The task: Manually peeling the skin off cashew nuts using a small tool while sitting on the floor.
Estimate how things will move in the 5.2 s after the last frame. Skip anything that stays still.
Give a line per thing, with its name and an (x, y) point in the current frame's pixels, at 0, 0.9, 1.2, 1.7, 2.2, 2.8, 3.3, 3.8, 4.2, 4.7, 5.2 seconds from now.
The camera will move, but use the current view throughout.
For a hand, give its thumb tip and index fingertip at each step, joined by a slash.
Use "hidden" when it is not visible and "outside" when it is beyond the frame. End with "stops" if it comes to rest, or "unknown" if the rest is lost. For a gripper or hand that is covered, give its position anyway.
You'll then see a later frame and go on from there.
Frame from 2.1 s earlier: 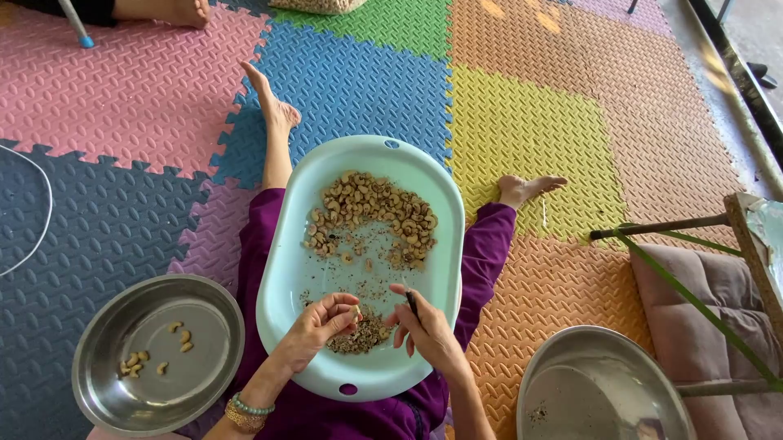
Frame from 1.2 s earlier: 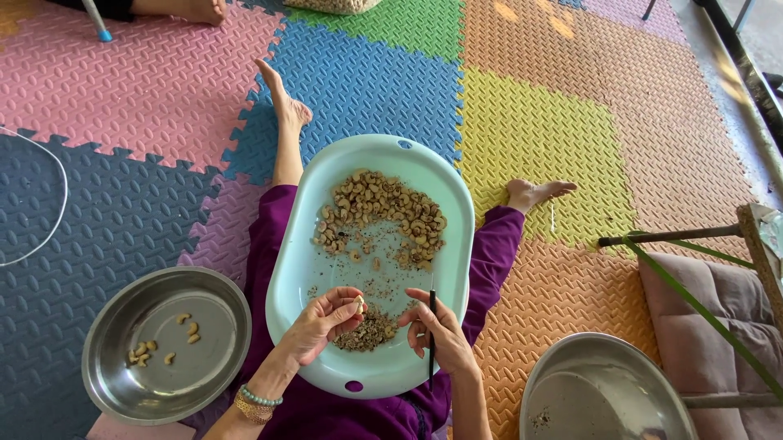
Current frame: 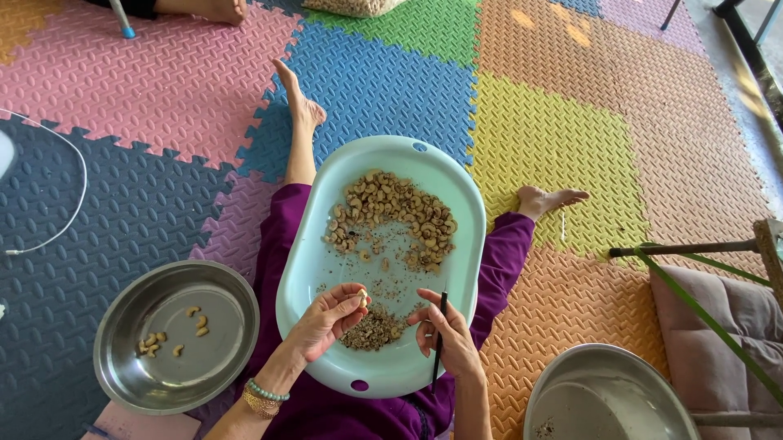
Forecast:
small black-handled peeling knife: (440, 334) (441, 333) (441, 334) (442, 334) (442, 335) (452, 329) (564, 367) (474, 344) (436, 334) stops
left hand: (355, 302)/(363, 289) (356, 301)/(363, 289) (356, 299)/(363, 287) (360, 304)/(365, 290) (366, 310)/(371, 298) (377, 325)/(380, 315) (377, 335)/(380, 328) (382, 341)/(383, 334) (377, 344)/(380, 336) (381, 349)/(382, 341) (380, 352)/(380, 343)
right hand: (434, 306)/(421, 291) (436, 305)/(423, 290) (436, 305)/(424, 290) (437, 307)/(425, 290) (437, 305)/(425, 287) (445, 300)/(434, 283) (632, 335)/(644, 271) (594, 384)/(577, 339) (454, 298)/(441, 286) stops

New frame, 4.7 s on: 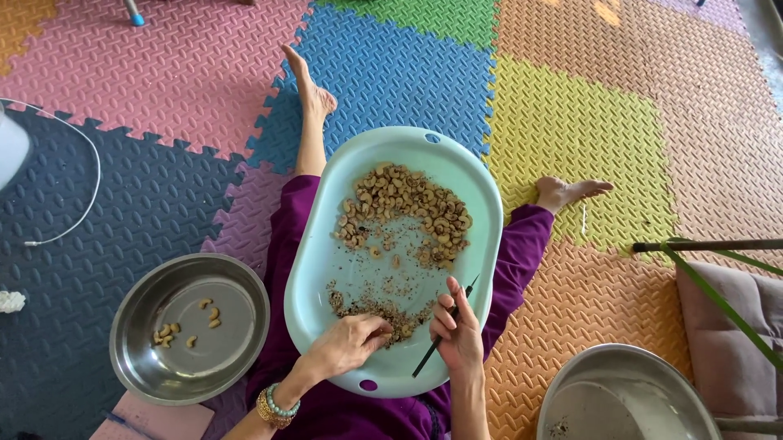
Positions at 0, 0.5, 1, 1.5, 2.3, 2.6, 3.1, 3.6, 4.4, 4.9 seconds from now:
small black-handled peeling knife: (445, 328) (445, 329) (443, 339) (395, 333) (399, 336) (392, 333) (391, 332) (392, 330) (400, 328) (412, 352)
left hand: (385, 342)/(386, 333) (384, 344)/(384, 336) (383, 343)/(387, 341) (368, 320)/(373, 307) (373, 328)/(378, 311) stops
right hand: (463, 291)/(452, 279) (463, 294)/(452, 281) (457, 302)/(448, 286) (397, 338)/(384, 320) (398, 341)/(393, 327) (398, 340)/(388, 329) (397, 339)/(387, 329) (399, 335)/(389, 328) (403, 335)/(395, 323) (407, 330)/(395, 319)

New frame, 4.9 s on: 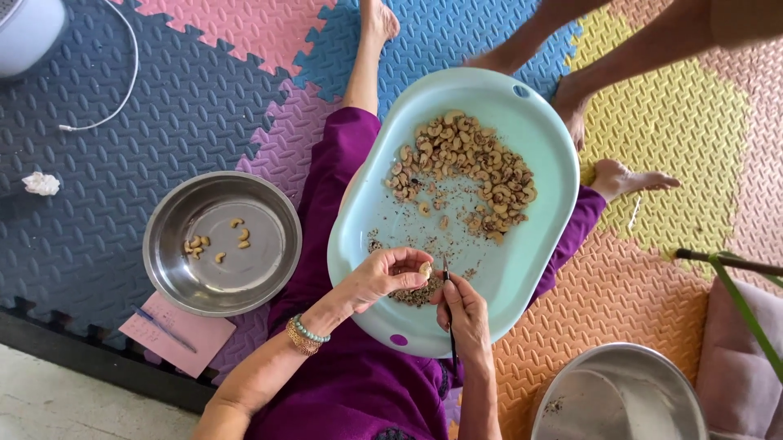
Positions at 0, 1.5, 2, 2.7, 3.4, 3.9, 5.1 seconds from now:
small black-handled peeling knife: (449, 308) hidden (446, 292) (441, 301) stops
left hand: (423, 282)/(430, 262) (421, 277)/(429, 260) (422, 286)/(434, 263) (424, 299)/(439, 273) stops

